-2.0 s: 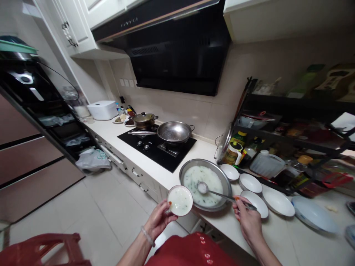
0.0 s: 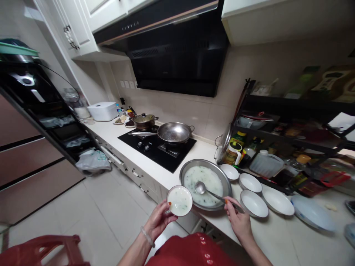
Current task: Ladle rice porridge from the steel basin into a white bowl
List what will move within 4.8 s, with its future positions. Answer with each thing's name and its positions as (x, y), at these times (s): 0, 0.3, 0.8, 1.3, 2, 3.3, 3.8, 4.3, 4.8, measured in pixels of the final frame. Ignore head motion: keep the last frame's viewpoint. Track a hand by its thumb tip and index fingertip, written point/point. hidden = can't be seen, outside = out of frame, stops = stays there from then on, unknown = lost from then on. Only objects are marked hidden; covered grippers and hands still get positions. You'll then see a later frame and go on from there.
steel ladle: (219, 197) (222, 197) (225, 198) (227, 197) (228, 196) (218, 196) (226, 195) stops
right hand: (227, 201)/(225, 198) (230, 198)/(229, 197) (234, 198)/(234, 198) (237, 198)/(237, 197) (238, 197)/(238, 197) (230, 203)/(228, 198) (234, 197)/(232, 196) (235, 196)/(234, 196) (235, 195)/(235, 195)

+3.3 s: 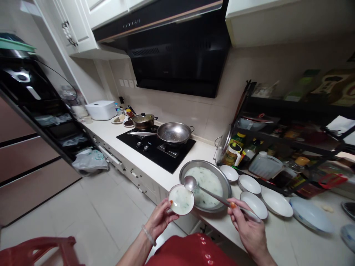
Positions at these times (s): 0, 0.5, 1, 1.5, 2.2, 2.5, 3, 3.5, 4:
small white bowl: (181, 199) (180, 199) (181, 199) (181, 198) (181, 198) (183, 198) (181, 200) (191, 206) (240, 233)
steel ladle: (219, 198) (227, 197) (227, 197) (227, 196) (223, 193) (217, 201) (226, 196) (237, 196) (260, 208)
left hand: (173, 202)/(171, 200) (172, 203)/(170, 201) (173, 202)/(170, 200) (173, 201)/(171, 199) (173, 200)/(171, 199) (175, 200)/(172, 198) (173, 202)/(170, 200) (183, 209)/(180, 203) (228, 227)/(224, 220)
right hand: (232, 205)/(229, 200) (234, 199)/(233, 198) (235, 198)/(234, 197) (236, 197)/(236, 197) (236, 196)/(234, 194) (229, 211)/(225, 206) (238, 199)/(236, 197) (255, 200)/(252, 200) (292, 215)/(283, 215)

